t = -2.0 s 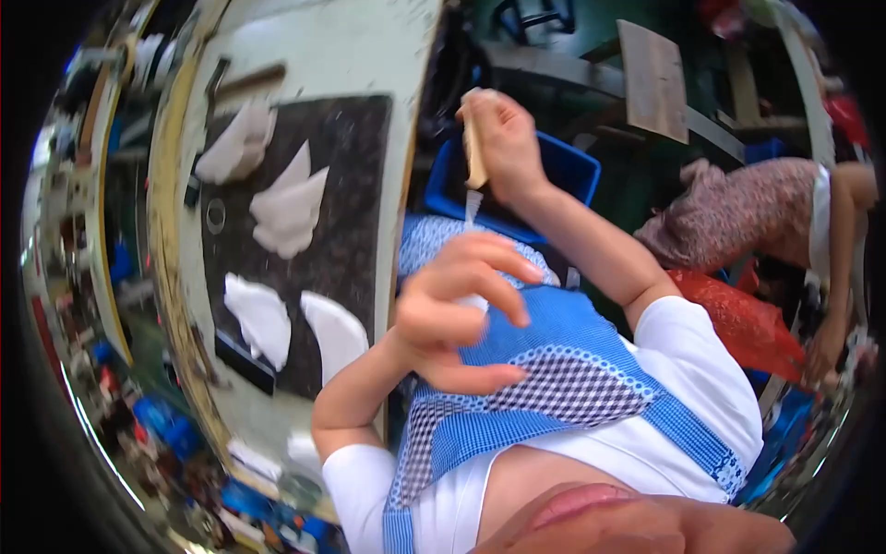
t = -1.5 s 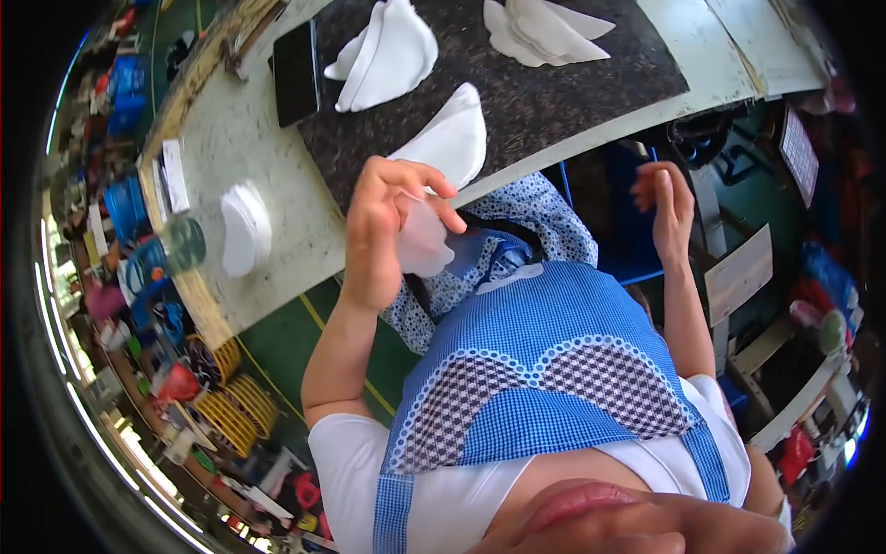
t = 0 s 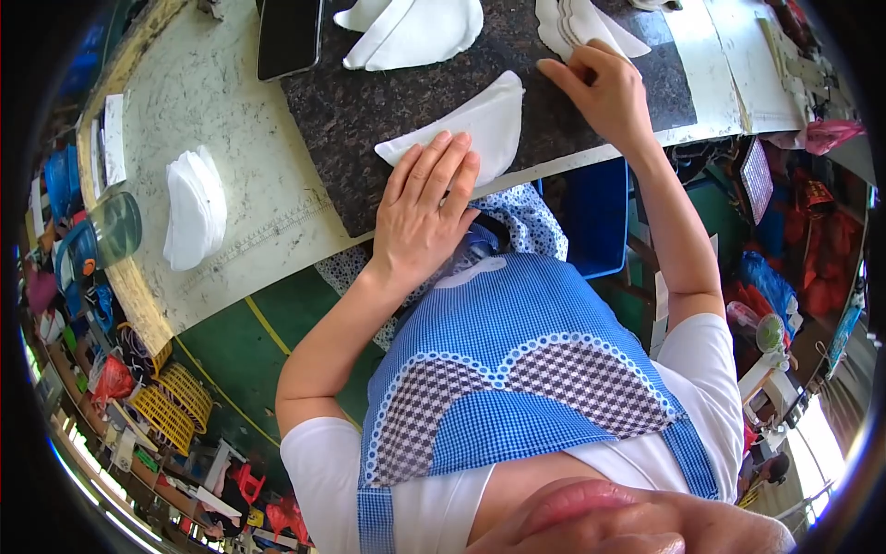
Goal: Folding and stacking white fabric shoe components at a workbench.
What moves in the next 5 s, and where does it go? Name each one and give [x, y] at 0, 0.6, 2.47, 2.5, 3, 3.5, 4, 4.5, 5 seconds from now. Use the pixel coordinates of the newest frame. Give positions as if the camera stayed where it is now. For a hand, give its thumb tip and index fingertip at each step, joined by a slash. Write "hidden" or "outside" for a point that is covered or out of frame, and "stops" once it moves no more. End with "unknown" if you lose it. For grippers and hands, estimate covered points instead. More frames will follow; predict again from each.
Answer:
white curved fabric piece: [478, 127] [190, 214] stops
white curved fabric piece: hidden hidden outside outside [508, 122] [531, 96] stops
thin scalloped adhesive liner: hidden hidden hidden hidden [585, 33] [585, 33] [579, 32] [591, 38] [588, 135]
left hand: [470, 213]/[482, 156] [220, 240]/[196, 219] outside outside [493, 226]/[519, 159] [527, 173]/[524, 116] [542, 177]/[537, 115] [591, 132]/[588, 61] [581, 146]/[579, 117]
right hand: [549, 66]/[583, 80] [581, 69]/[589, 82] [624, 118]/[630, 137] [627, 117]/[633, 135] [599, 58]/[615, 56] [596, 52]/[606, 45] [584, 56]/[599, 49] [609, 40]/[614, 34] [610, 133]/[608, 103]

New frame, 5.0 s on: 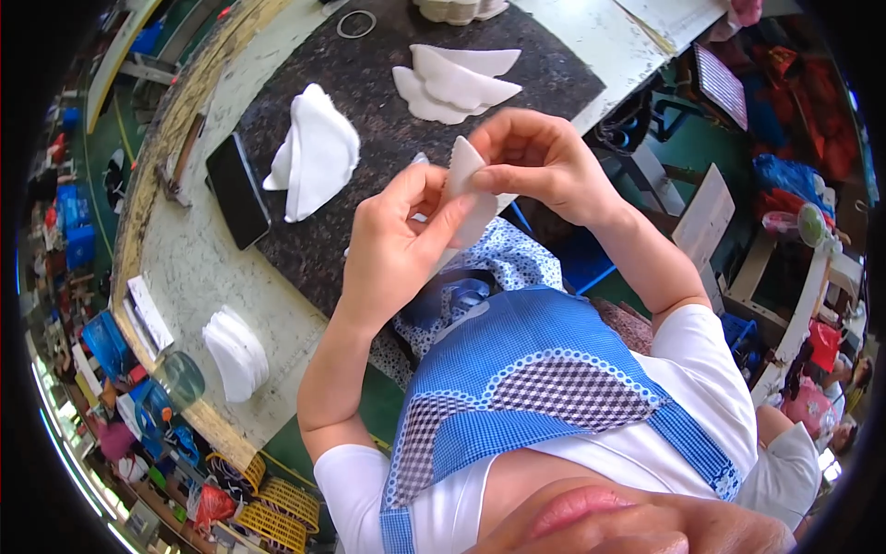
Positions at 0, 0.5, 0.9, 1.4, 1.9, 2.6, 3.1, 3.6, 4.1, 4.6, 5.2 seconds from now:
white curved fabric piece: [419, 162] [419, 162] [419, 162] [419, 162] [419, 162] [419, 162] [368, 292] [234, 361] stops
white curved fabric piece: hidden hidden hidden hidden hidden hidden hidden [417, 209] [393, 226] stops
thin scalloped adhesive liner: [469, 191] [465, 269] [477, 210] [420, 257] [453, 310] [415, 222] hidden hidden hidden hidden hidden
thin scalloped adhesive liner: hidden hidden hidden hidden hidden hidden hidden [453, 69] [462, 71] [406, 77] [439, 269]
tan backing paper: hidden hidden [489, 187] [590, 177] hidden hidden hidden hidden hidden hidden hidden
left hand: [472, 201]/[462, 175] [469, 254]/[451, 191] [469, 225]/[490, 230] [292, 189]/[349, 238] [430, 339]/[394, 269] [394, 249]/[374, 236] [367, 318]/[374, 314] [452, 292]/[444, 235] [457, 285]/[442, 244] [465, 225]/[483, 187] [449, 245]/[432, 231]
right hand: [484, 178]/[474, 151] [480, 260]/[482, 271] [512, 165]/[487, 187] [607, 143]/[603, 149] [488, 291]/[501, 290] [439, 203]/[463, 194] [503, 78]/[510, 62] [477, 89]/[494, 73] [486, 82]/[493, 68] [452, 89]/[442, 82] [465, 226]/[465, 225]

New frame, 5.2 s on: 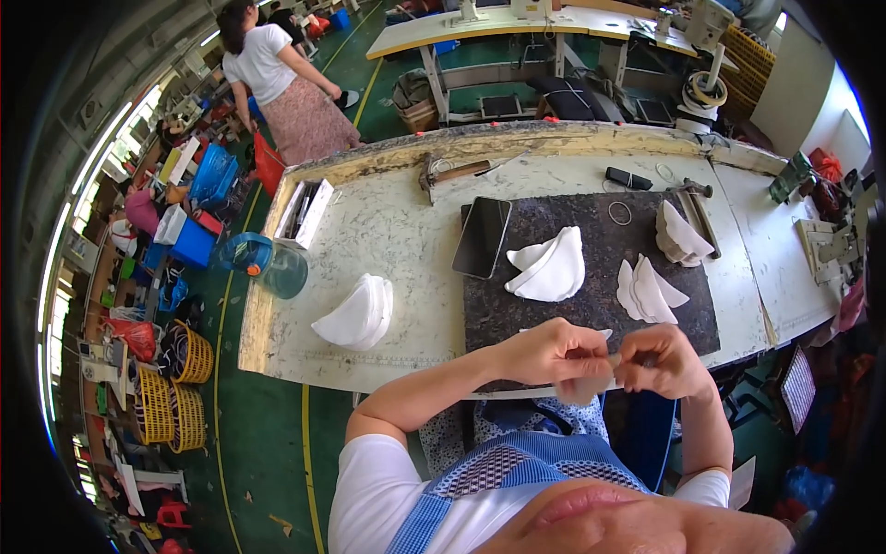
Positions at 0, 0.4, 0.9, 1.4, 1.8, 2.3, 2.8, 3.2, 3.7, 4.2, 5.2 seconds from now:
white curved fabric piece: hidden hidden hidden hidden hidden hidden [566, 267] [548, 225] [579, 348] [568, 334] [568, 334]
thin scalloped adhesive liner: [587, 381] [608, 378] [607, 391] [554, 399] [571, 359] [562, 355] hidden hidden hidden hidden hidden
thin scalloped adhesive liner: hidden hidden hidden hidden hidden hidden hidden hidden [647, 288] [595, 328] [598, 367]
left hand: [605, 371]/[599, 358] [607, 378]/[629, 365] [609, 466]/[596, 461] [561, 375]/[562, 380] [551, 357]/[545, 305] [543, 360]/[537, 341] [559, 285]/[549, 261] [539, 248]/[528, 242] [544, 351]/[554, 316] [603, 369]/[626, 318] [593, 371]/[599, 378]
right hand: [622, 366]/[620, 366] [626, 365]/[613, 372] [630, 295]/[607, 317] [612, 414]/[610, 408] [594, 369]/[597, 375] [580, 361]/[593, 365] [618, 337]/[629, 348] [668, 337]/[671, 346] [655, 301]/[664, 300] [611, 344]/[619, 312] [630, 345]/[616, 365]

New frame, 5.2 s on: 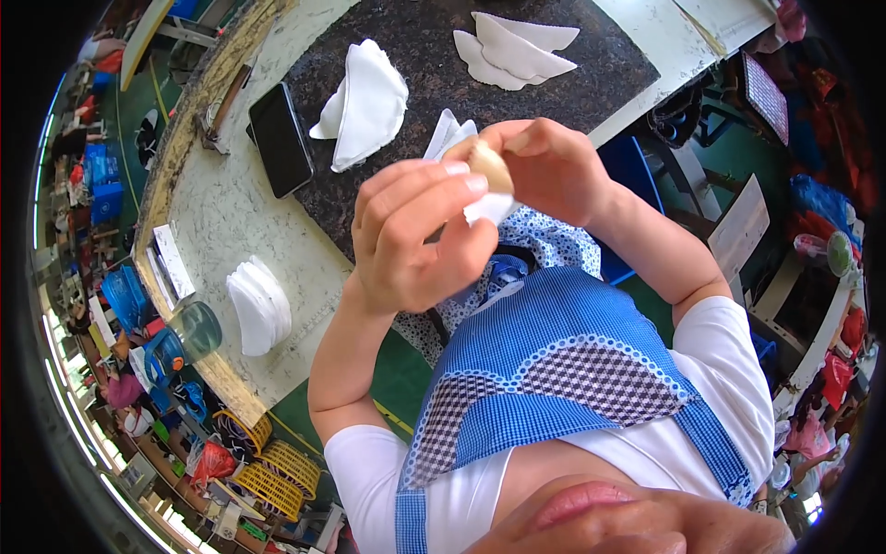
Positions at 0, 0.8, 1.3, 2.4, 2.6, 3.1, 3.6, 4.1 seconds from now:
white curved fabric piece: [461, 138] [461, 138] [461, 138] [362, 238] [376, 252] [429, 175] [453, 157] [453, 157]
thin scalloped adhesive liner: [487, 205] [454, 277] [443, 188] hidden hidden hidden hidden hidden
thin scalloped adhesive liner: hidden hidden hidden [495, 54] [495, 54] [495, 54] [500, 22] [426, 196]
left hand: [485, 213]/[494, 227] [451, 276]/[460, 238] [416, 196]/[377, 163] [377, 255]/[382, 253] [395, 276]/[387, 280] [501, 248]/[462, 180] [486, 229]/[472, 175] [477, 142]/[452, 134]
right hand: [518, 144]/[514, 182] [559, 225]/[554, 223] [472, 167]/[501, 176] [456, 164]/[441, 105] [456, 167]/[441, 130] [478, 166]/[467, 127] [536, 59]/[547, 51] [491, 124]/[483, 124]

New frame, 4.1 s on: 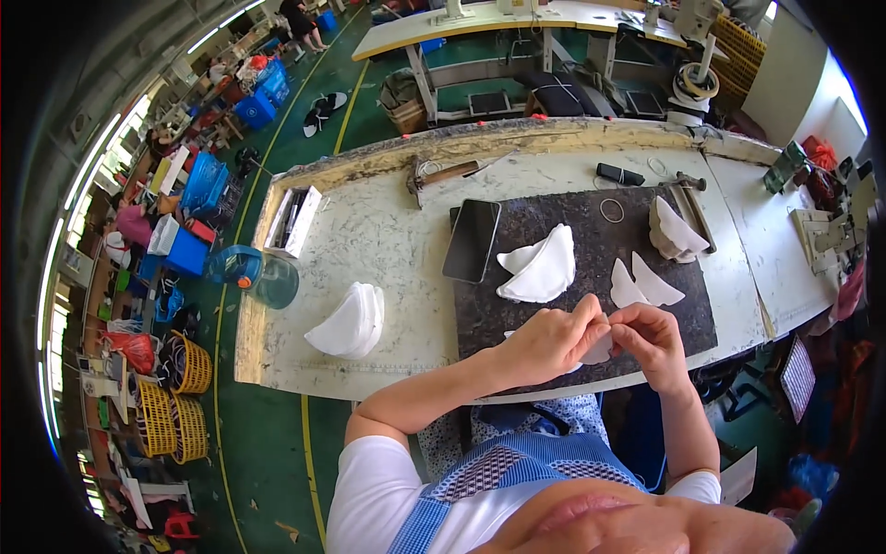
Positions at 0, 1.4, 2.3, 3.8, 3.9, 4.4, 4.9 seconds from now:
thin scalloped adhesive liner: [595, 343] [535, 357] [553, 343] hidden hidden hidden hidden
thin scalloped adhesive liner: [626, 288] [626, 288] [626, 288] [629, 290] [627, 290] [618, 305] [578, 369]
left hand: [605, 335]/[594, 322] [475, 258]/[483, 311] [533, 346]/[525, 321] [534, 341]/[539, 322] [540, 383]/[560, 339] [559, 402]/[581, 349] [578, 352]/[569, 352]
right hand: [617, 329]/[611, 327] [692, 371]/[690, 370] [574, 348]/[583, 355] [644, 308]/[656, 297] [644, 305]/[653, 296] [633, 334]/[641, 307] [597, 360]/[592, 361]

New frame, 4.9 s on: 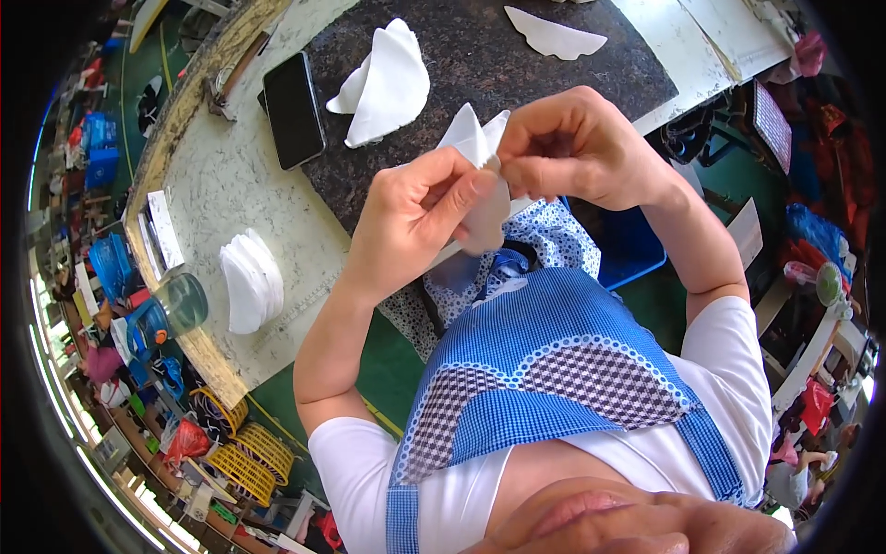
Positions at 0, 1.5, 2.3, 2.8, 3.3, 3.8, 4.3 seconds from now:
white curved fabric piece: [464, 134] [464, 134] [440, 163] [449, 286] [464, 162] [484, 179] [484, 179]
thin scalloped adhesive liner: [483, 211] [487, 273] [440, 186] hidden hidden hidden hidden
thin scalloped adhesive liner: [555, 36] [555, 36] [555, 36] [555, 36] [555, 36] [542, 34] [477, 155]
left hand: [480, 174]/[472, 175] [490, 305]/[468, 238] [433, 189]/[393, 149] [446, 289]/[456, 289] [488, 245]/[480, 177] [481, 245]/[459, 180] [470, 136]/[467, 145]
right hand: [514, 176]/[508, 177] [532, 254]/[535, 255] [475, 170]/[501, 156] [495, 218]/[455, 160] [510, 131]/[511, 93] [576, 45]/[578, 34] [499, 126]/[482, 128]

